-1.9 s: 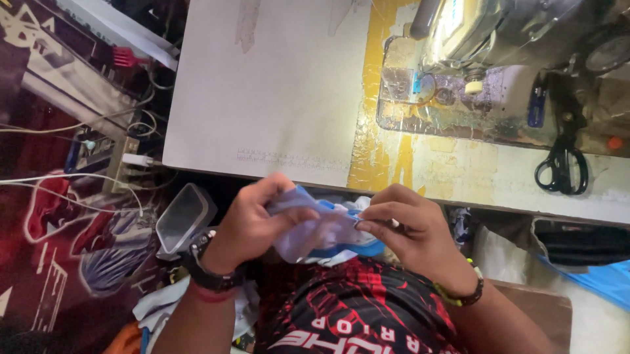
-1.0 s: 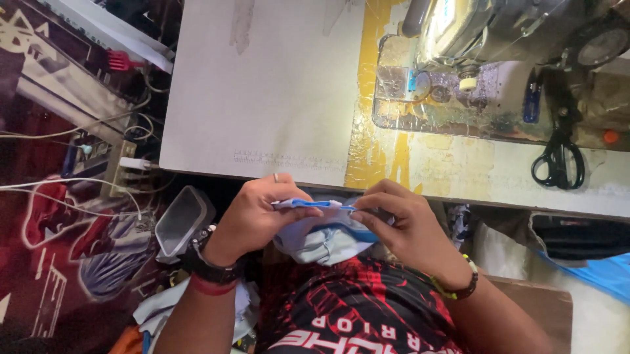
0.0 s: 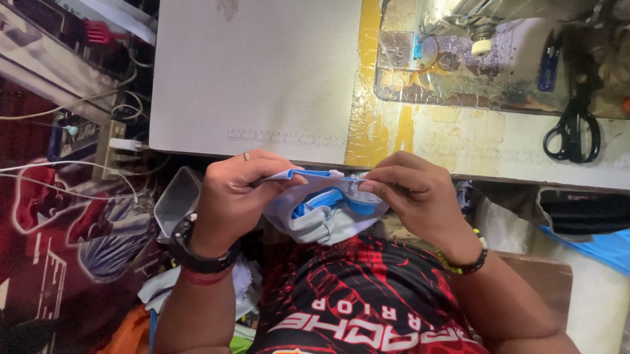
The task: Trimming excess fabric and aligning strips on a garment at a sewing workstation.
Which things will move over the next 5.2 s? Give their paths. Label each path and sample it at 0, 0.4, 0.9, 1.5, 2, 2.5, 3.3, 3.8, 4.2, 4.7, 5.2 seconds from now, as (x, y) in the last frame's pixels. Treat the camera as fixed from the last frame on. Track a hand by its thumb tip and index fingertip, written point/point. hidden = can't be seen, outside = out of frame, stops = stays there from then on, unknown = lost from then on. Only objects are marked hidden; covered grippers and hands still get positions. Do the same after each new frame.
white garment with blue trim: (323, 206) (323, 206) (322, 209) (325, 212) (334, 209) (339, 214) (329, 202) (329, 210) (328, 215) (311, 223) (314, 219)
large black scissors: (576, 106) (576, 106) (576, 106) (576, 106) (576, 106) (576, 106) (577, 98) (564, 158) (484, 221) (429, 194) (427, 187)
left hand: (297, 176)/(298, 179) (291, 176)/(291, 173) (292, 182)/(291, 178) (297, 183)/(296, 177) (303, 191)/(306, 184) (311, 190)/(312, 182) (317, 179)/(313, 175) (312, 172)/(312, 168) (317, 180)/(320, 177) (310, 197)/(311, 187) (311, 189)/(308, 184)
right hand: (364, 179)/(364, 181) (365, 178)/(364, 178) (362, 188)/(362, 186) (364, 190)/(365, 186) (376, 198)/(370, 192) (377, 194)/(374, 192) (560, 124)/(581, 120) (561, 196)/(547, 191) (460, 246)/(481, 246) (438, 222)/(484, 221) (440, 212)/(491, 216)

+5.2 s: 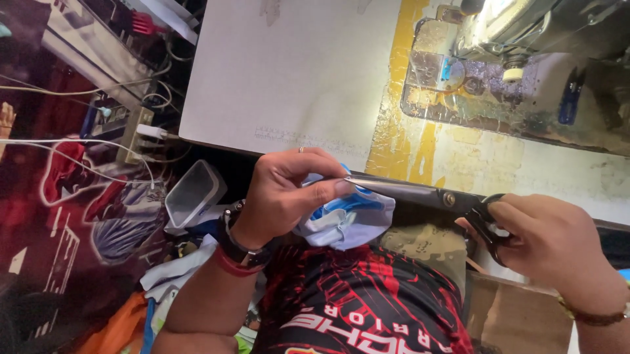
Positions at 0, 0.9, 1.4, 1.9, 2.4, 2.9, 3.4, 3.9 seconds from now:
white garment with blue trim: (346, 216) (342, 206) (341, 196) (344, 198) (344, 197) (344, 200) (338, 194) (337, 221)
large black scissors: (451, 200) (470, 200) (418, 204) (408, 201) (411, 202) (403, 203) (521, 207) (605, 164)
left hand: (347, 187)/(345, 182) (331, 161)/(332, 160) (309, 129)/(309, 124) (306, 134)/(307, 128) (304, 133)/(304, 129) (308, 140)/(308, 135) (293, 132)/(293, 125) (298, 258)/(298, 249)
right hand: (462, 226)/(513, 234) (464, 234)/(507, 244) (420, 230)/(441, 239) (407, 222)/(429, 235) (411, 226)/(434, 240) (401, 222)/(422, 234) (493, 234)/(503, 245) (578, 180)/(599, 176)

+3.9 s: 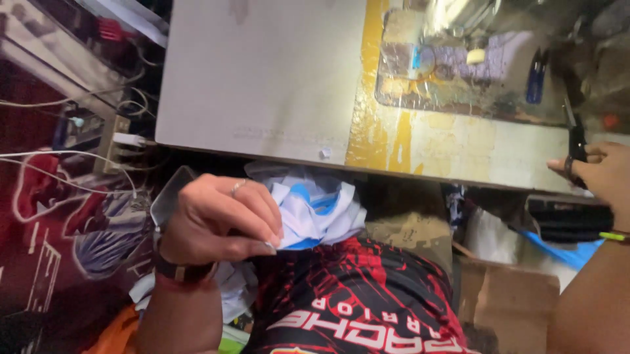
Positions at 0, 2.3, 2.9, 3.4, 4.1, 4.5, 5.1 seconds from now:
white garment with blue trim: (310, 211) (262, 283) (259, 272) (279, 256) (268, 234) (242, 214) (258, 218)
large black scissors: (575, 143) (564, 109) stops
left hand: (272, 251)/(272, 242) outside (40, 310)/outside (173, 295)/(143, 265) (145, 191)/(136, 203) (71, 154)/(100, 169) (78, 187)/(80, 192)
right hand: (551, 161)/(570, 155) (451, 255)/(450, 245) (426, 293)/(433, 276) (404, 228)/(408, 228) (389, 204)/(380, 197) (400, 194)/(394, 190) (412, 195)/(405, 190)

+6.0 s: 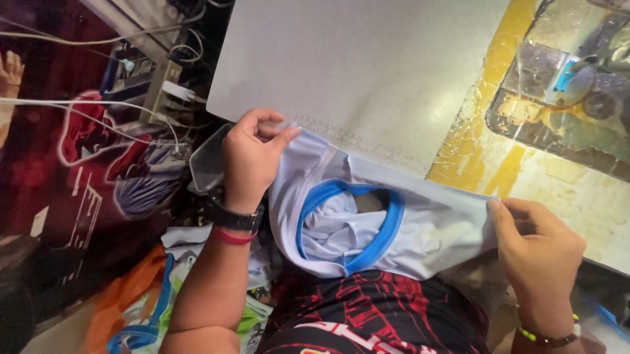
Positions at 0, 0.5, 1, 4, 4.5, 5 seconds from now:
white garment with blue trim: (364, 211) (366, 200) (371, 202) hidden (370, 237) (370, 237)
long blue fabric strip: hidden hidden hidden outside outside (577, 347)
right hand: (496, 203)/(502, 206) (497, 205)/(502, 212) (497, 204)/(499, 228) outside outside (619, 339)/(582, 303)

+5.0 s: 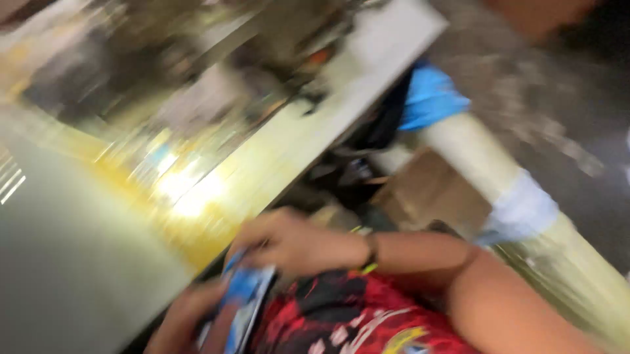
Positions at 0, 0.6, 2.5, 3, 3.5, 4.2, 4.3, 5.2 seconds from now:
long blue fabric strip: (241, 287) (122, 317) outside (72, 316) (89, 310) (133, 272) (134, 274) (97, 303)
left hand: (236, 302)/(230, 283) (188, 270)/(177, 266) unknown
right hand: (238, 265)/(228, 261) (226, 252)/(217, 245) (97, 304)/(89, 298) (268, 147)/(273, 144) (223, 207)/(220, 202) (223, 222)/(217, 211) (223, 223)/(217, 211) (223, 227)/(217, 216)

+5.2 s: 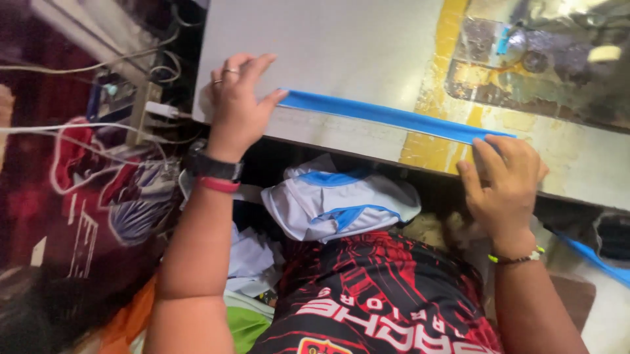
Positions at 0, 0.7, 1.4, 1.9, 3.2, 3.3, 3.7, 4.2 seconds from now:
large black scissors: hidden hidden outside (579, 237) (472, 202) (471, 200) (476, 195) (607, 205)
long blue fabric strip: (396, 117) (391, 122) (391, 121) (391, 121) (408, 119) (410, 119) (416, 119) (393, 127)
left hand: (283, 93)/(275, 59) (286, 99)/(271, 71) (288, 85)/(270, 60) (437, 128)/(439, 137) (441, 134)/(451, 130) (442, 133)/(453, 129) (445, 133)/(455, 130) (417, 184)/(447, 151)
right hand: (466, 159)/(476, 147) (450, 164)/(464, 146) outside (558, 264)/(551, 302) (427, 251)/(429, 257) (426, 251)/(429, 256) (429, 243)/(432, 250) (538, 225)/(548, 242)

